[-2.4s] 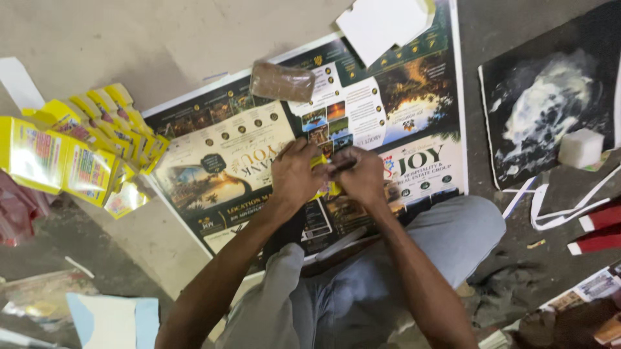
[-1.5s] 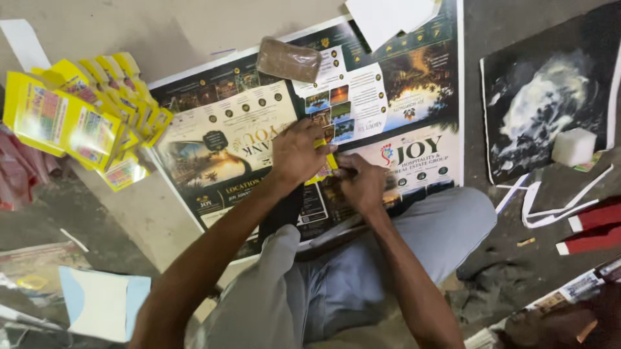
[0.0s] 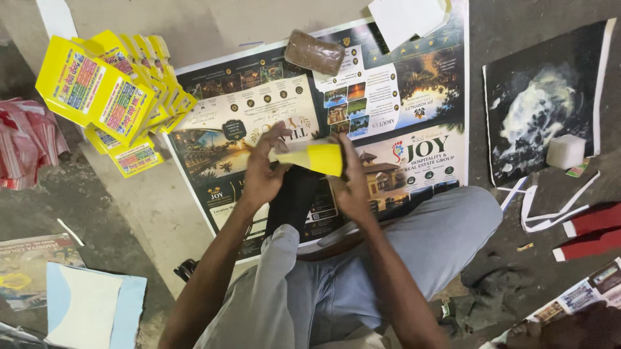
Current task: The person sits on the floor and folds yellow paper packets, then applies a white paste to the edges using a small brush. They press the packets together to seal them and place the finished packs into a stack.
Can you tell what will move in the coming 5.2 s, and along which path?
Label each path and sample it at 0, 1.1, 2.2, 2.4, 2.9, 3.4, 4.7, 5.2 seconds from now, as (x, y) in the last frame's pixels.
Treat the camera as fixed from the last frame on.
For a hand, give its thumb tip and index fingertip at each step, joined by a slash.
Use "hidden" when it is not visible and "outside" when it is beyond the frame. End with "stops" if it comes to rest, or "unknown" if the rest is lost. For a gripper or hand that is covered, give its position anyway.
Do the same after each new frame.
yellow paper packet: (312, 158) (302, 148) (299, 143) (305, 147) (304, 157) (318, 154) (318, 152) (309, 150)
brown wrapped block: (314, 52) (314, 52) (323, 147) (336, 96) (347, 91) (347, 91) (352, 196) (323, 29)
left hand: (292, 167)/(288, 150) (285, 139)/(284, 128) (285, 142)/(290, 126) (283, 140)/(287, 122) (277, 169)/(278, 148) (296, 156)/(297, 145) (300, 143)/(298, 139) (289, 140)/(288, 137)
right hand: (328, 174)/(341, 136) (323, 117)/(332, 86) (322, 162)/(313, 140) (327, 114)/(324, 88) (321, 169)/(332, 138) (326, 162)/(335, 129) (333, 148)/(340, 129) (312, 67)/(304, 35)

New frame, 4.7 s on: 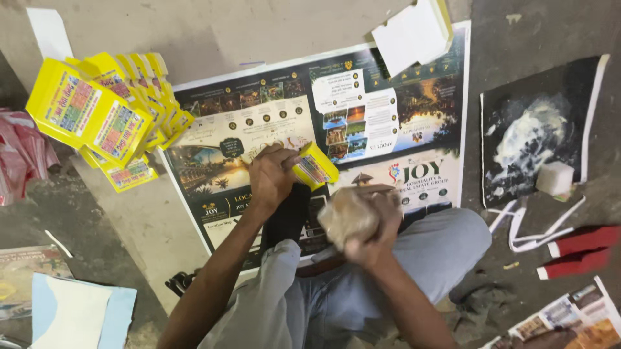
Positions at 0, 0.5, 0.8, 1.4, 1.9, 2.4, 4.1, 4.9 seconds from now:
brown wrapped block: (347, 218) (326, 49) (337, 50) stops
left hand: (296, 156)/(295, 153) (285, 152)/(284, 148) (282, 145)/(281, 140) (300, 164)/(282, 136) (303, 166)/(286, 139) (306, 172)/(289, 145) (310, 179)/(292, 151) (304, 178)/(289, 154)
right hand: (330, 166)/(338, 149) (312, 82)/(305, 51) (404, 88)/(416, 66) (424, 85)/(433, 70) (408, 54)/(423, 32) outside outside outside

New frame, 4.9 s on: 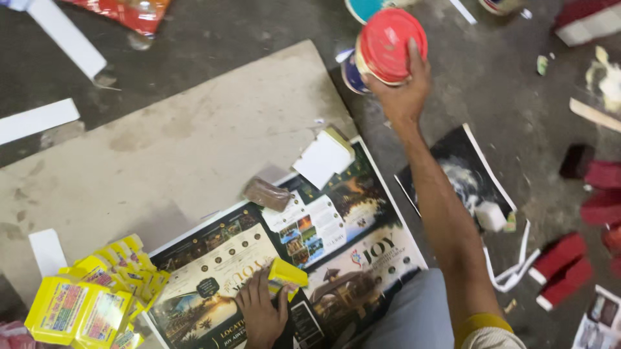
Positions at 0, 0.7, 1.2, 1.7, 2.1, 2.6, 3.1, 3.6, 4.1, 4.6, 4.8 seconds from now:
small blue and white glue jar: (364, 70) (417, 110) stops
red jar lid: (392, 45) (458, 93) stops
teal and white paste bucket: (369, 7) (369, 7) (373, 7) (376, 8) (330, 66) (343, 72) (344, 63) (346, 67) (354, 67) (353, 86) (353, 86)
white bucket lid: hidden hidden hidden hidden (340, 36) (353, 38) (350, 28) (352, 34) (362, 46) (294, 41) (199, 64)
left hand: (284, 288)/(264, 270) (281, 283)/(260, 264) (282, 296)/(261, 278) (281, 301)/(259, 282) (281, 303)/(259, 283) (277, 289)/(256, 270) (278, 280)/(259, 262) (277, 207)/(260, 185) (354, 95)/(293, 61) (286, 105)/(295, 92) (301, 181)/(300, 174)
right hand: (364, 75)/(414, 33) (454, 75)/(519, 49) unknown

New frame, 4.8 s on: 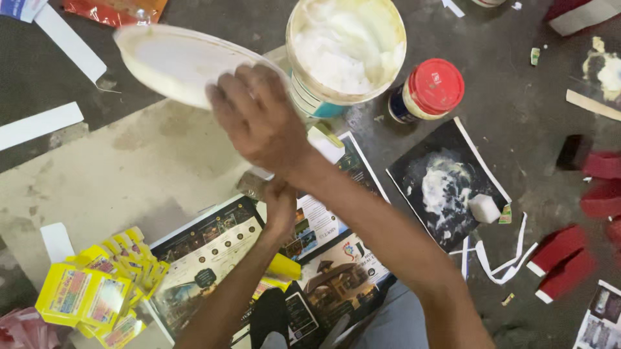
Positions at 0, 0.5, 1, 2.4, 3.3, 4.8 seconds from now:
teal and white paste bucket: (340, 58) (340, 58) (340, 58) (340, 58) (347, 68) (346, 96)
white bucket lid: (194, 66) (217, 97) stops
white sponge block: (484, 208) (504, 214) (512, 214) (459, 232) (414, 46) (452, 246)
left hand: (296, 176)/(295, 170) (332, 231)/(332, 213) (397, 212)/(396, 188) (390, 199)/(399, 180) (369, 98)/(294, 67) (395, 195)/(397, 175)
right hand: (213, 105)/(204, 76) (451, 213)/(461, 204) (495, 210)/(503, 200) (445, 235)/(432, 220) (401, 51)/(412, 31) (442, 246)/(431, 235)

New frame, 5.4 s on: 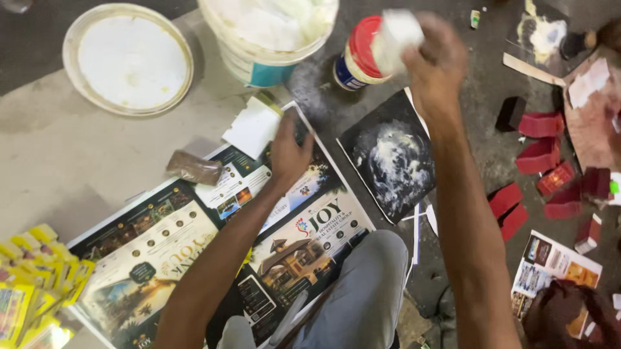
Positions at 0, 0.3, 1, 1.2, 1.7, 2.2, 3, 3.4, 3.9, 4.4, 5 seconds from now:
white bucket lid: (128, 60) (128, 60) (128, 60) (130, 66) (104, 23) (279, 14) outside (272, 15) stops
white sponge block: (398, 39) (336, 5) (420, 163) (426, 181) (434, 189) (426, 185) (422, 187) (425, 185) (424, 190) (406, 185) (409, 191)
black paste-smeared sheet: (393, 157) (393, 157) (393, 157) (393, 157) (393, 157) (393, 157) (393, 157) (395, 155) (396, 156) (377, 148) (367, 149)
left hand: (314, 131)/(292, 106) (301, 78)/(232, 54) (157, 121)/(129, 102) (139, 130)/(132, 119) (116, 48)/(91, 35) (233, 19)/(238, 30) (246, 55)/(239, 25) (224, 73)/(216, 36) (240, 110)/(247, 97) (285, 134)/(293, 110) (297, 131)/(306, 95)
right hand: (400, 52)/(414, 24) (332, 12)/outside (422, 159)/(431, 148) (426, 183)/(435, 172) (434, 194)/(445, 184) (426, 189)/(434, 179) (421, 192)/(432, 182) (417, 192)/(431, 183) (423, 189)/(430, 183) (408, 184)/(409, 180) (416, 194)/(414, 191)

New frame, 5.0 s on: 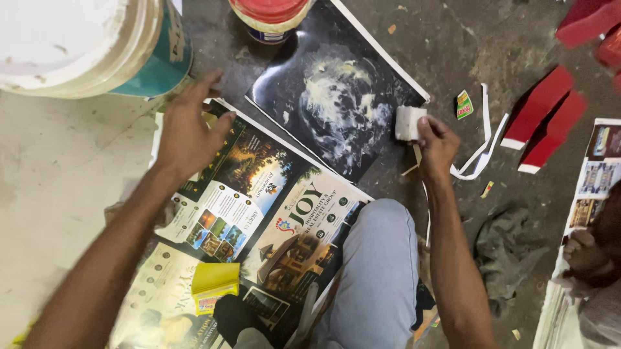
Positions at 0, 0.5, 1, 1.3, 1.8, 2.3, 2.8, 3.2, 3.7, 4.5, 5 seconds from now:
small blue and white glue jar: (271, 24) (265, 17) (263, 9) (260, 44) (277, 90) (268, 96) (260, 103) (265, 104) (276, 98) (289, 92) (273, 82)
red jar lid: (271, 5) outside (358, 7) (398, 18) stops
black paste-smeared sheet: (338, 95) (331, 83) stops
small card scraper: hidden hidden outside outside (308, 69) (302, 63) (298, 83) (299, 77) (311, 106) (322, 110) (366, 102)
left hand: (231, 118)/(219, 70) (297, 46)/outside (297, 51)/outside (287, 87)/(224, 19) (295, 118)/(246, 63) (292, 125)/(238, 70) (285, 126)/(231, 77) (286, 126)/(239, 84) (288, 115)/(275, 80) (285, 104)/(293, 75) (291, 114)/(264, 57)
right hand: (422, 121)/(420, 117) (308, 28)/outside unknown

